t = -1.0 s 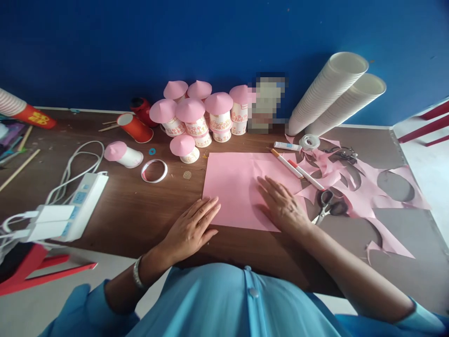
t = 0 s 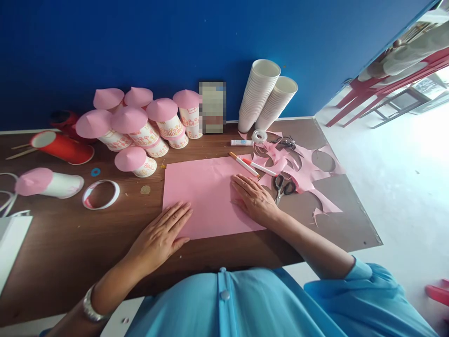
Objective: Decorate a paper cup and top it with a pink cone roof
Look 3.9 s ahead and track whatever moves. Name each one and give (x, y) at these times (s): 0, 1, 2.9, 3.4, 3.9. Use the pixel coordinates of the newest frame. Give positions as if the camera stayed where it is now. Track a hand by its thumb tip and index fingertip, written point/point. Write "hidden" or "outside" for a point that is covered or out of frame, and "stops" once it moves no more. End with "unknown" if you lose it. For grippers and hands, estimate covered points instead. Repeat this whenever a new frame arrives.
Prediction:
white paper cup: (265, 73) (265, 73) (256, 75) outside (195, 194)
white marker pen: (245, 165) (253, 156) (257, 160) stops
orange marker cap: (233, 155) (244, 150) hidden hidden (244, 151)
right hand: (235, 199)/(229, 181) (259, 172)/(253, 170) (257, 78)/(271, 80) (343, 20)/(333, 27) (217, 195)/(219, 198)

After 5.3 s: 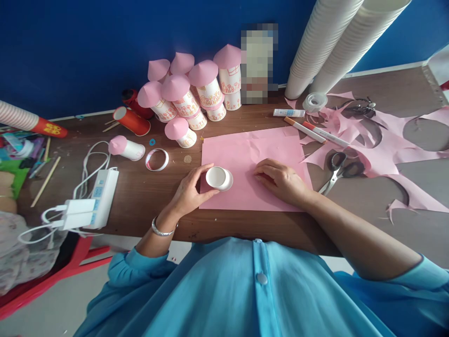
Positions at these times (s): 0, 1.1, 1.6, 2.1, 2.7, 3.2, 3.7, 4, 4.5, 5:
white paper cup: (219, 179) (208, 157) (255, 179) (267, 170) (327, 107) (316, 114) stops
white tape ring: (157, 160) (157, 160) (157, 160) (157, 160) (157, 160) (157, 160) (157, 160) (153, 161) (156, 164) (114, 150)
left hand: (217, 190)/(213, 165) (213, 168)/(204, 156) (230, 181)/(229, 170) (225, 182)/(226, 161) (226, 183)/(227, 160) (206, 185)/(207, 168) (130, 164)/(124, 155) (153, 167)/(152, 162) (153, 167)/(146, 166) (136, 148)/(126, 141)
right hand: (258, 175)/(253, 177) (255, 180)/(248, 166) (271, 166)/(262, 158) (286, 166)/(261, 159) (344, 113)/(331, 98) (342, 111)/(323, 100) (324, 138)/(327, 143) (305, 154)/(309, 159) (295, 165)/(293, 166) (295, 165)/(296, 165)

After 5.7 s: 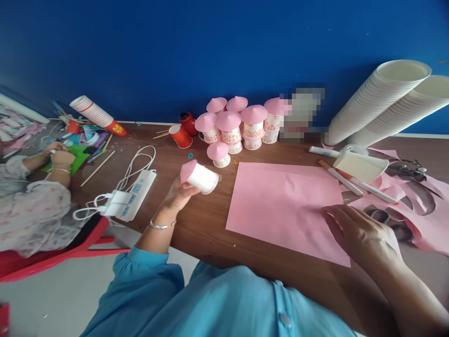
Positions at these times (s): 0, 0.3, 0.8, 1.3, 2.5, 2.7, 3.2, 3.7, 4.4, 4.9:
small white cup with pink cone roof: (199, 177) (213, 185) (191, 174) (196, 172) (180, 164) (178, 164) (184, 164) (190, 166) (202, 169) (199, 161)
left hand: (200, 189)/(200, 168) (220, 194)/(213, 177) (193, 182)/(194, 168) (183, 171)/(208, 172) (184, 167)/(178, 166) (194, 169)/(171, 165) (191, 169)/(176, 166) (179, 168)/(201, 170) (204, 178)/(195, 177) (195, 175)/(195, 177)

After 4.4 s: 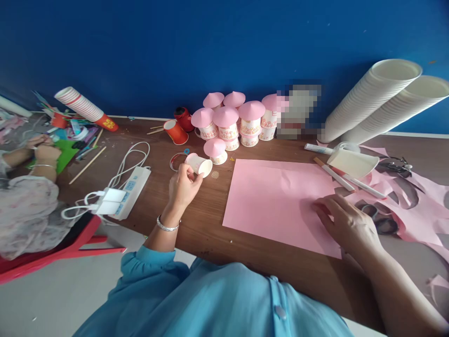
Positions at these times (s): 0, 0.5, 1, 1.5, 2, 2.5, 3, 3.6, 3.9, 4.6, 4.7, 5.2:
small white cup with pink cone roof: (199, 166) (195, 158) (195, 156) (196, 144) stops
white tape ring: (178, 162) (178, 162) (178, 162) (178, 162) (181, 161) (250, 199) (249, 199) (254, 193) (246, 202) stops
pink paper sheet: (282, 202) (282, 202) (282, 202) (282, 202) (282, 202) (282, 202) (280, 195) (284, 193) stops
left hand: (200, 175)/(191, 174) (191, 172)/(191, 174) (199, 168)/(196, 170) (199, 172)/(199, 169) (187, 171)/(186, 168) (246, 211)/(248, 207) (231, 220)/(235, 212) (234, 202)/(242, 193) (231, 196)/(242, 189) (232, 201)/(243, 190) (238, 210)/(247, 192) (238, 212)/(250, 194)
right hand: (317, 204)/(318, 205) (318, 204)/(319, 206) (318, 203)/(318, 205) (318, 204)/(317, 205) (318, 204)/(317, 206) (320, 205)/(318, 206) (317, 203)/(310, 192) (264, 213)/(255, 207) (256, 214)/(250, 218) (274, 225)/(264, 223) (289, 228)/(277, 224) (313, 239)/(300, 228)

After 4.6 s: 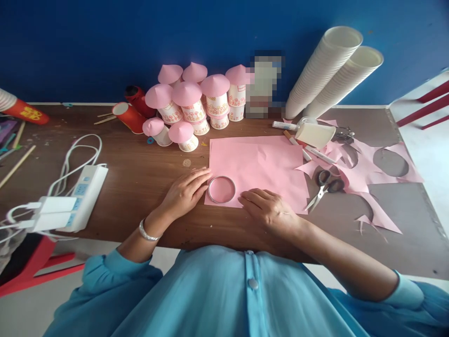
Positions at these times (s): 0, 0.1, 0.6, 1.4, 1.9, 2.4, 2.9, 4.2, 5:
white marker pen: (300, 148) (300, 148) (300, 148) (300, 148) (300, 148) (292, 154) (256, 200) (264, 193) (263, 177)
orange marker cap: (287, 135) (287, 135) (287, 135) (287, 135) (287, 135) (276, 145) (241, 197) (247, 185) (242, 168)
left hand: (206, 188)/(215, 175) (213, 196)/(219, 176) (214, 198)/(223, 178) (206, 193)/(214, 176) (214, 201)/(217, 175) (210, 201)/(215, 176) (210, 206)/(216, 178) (208, 203)/(216, 179) (203, 185)/(202, 164)
right hand: (248, 203)/(239, 203) (261, 204)/(251, 202) (282, 208)/(271, 201) (338, 182)/(326, 178) (314, 160)/(312, 158) (299, 166)/(296, 160) (273, 205)/(261, 191) (278, 200)/(264, 184) (269, 187)/(261, 187)

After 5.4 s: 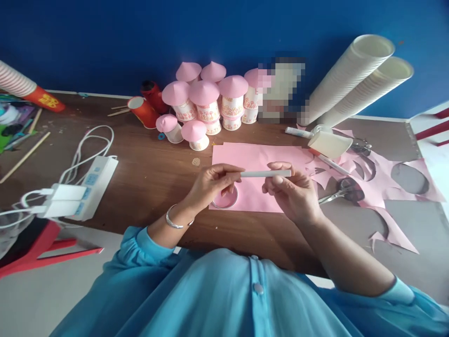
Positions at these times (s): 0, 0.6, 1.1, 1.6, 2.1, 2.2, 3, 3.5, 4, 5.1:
white marker pen: (265, 173) (336, 155) (294, 174) (286, 176) (283, 175) (282, 174) (207, 167) (203, 172) (214, 163) (256, 180)
orange marker cap: (234, 175) (253, 152) stops
left hand: (244, 176)/(246, 174) (251, 156)/(253, 154) (240, 227)/(245, 204) (246, 244)/(241, 194) (243, 242)/(239, 194) (243, 241)/(239, 194) (244, 240)/(239, 194) (243, 237)/(238, 193) (242, 240)/(238, 194) (238, 238)/(240, 191)
right hand: (268, 178)/(262, 169) (343, 145)/(340, 160) (294, 169)/(292, 171) (286, 172)/(285, 174) (282, 172)/(283, 173) (282, 170)/(280, 172) (199, 166)/(212, 171) (196, 173)/(208, 176) (206, 165)/(219, 170) (249, 180)/(249, 184)

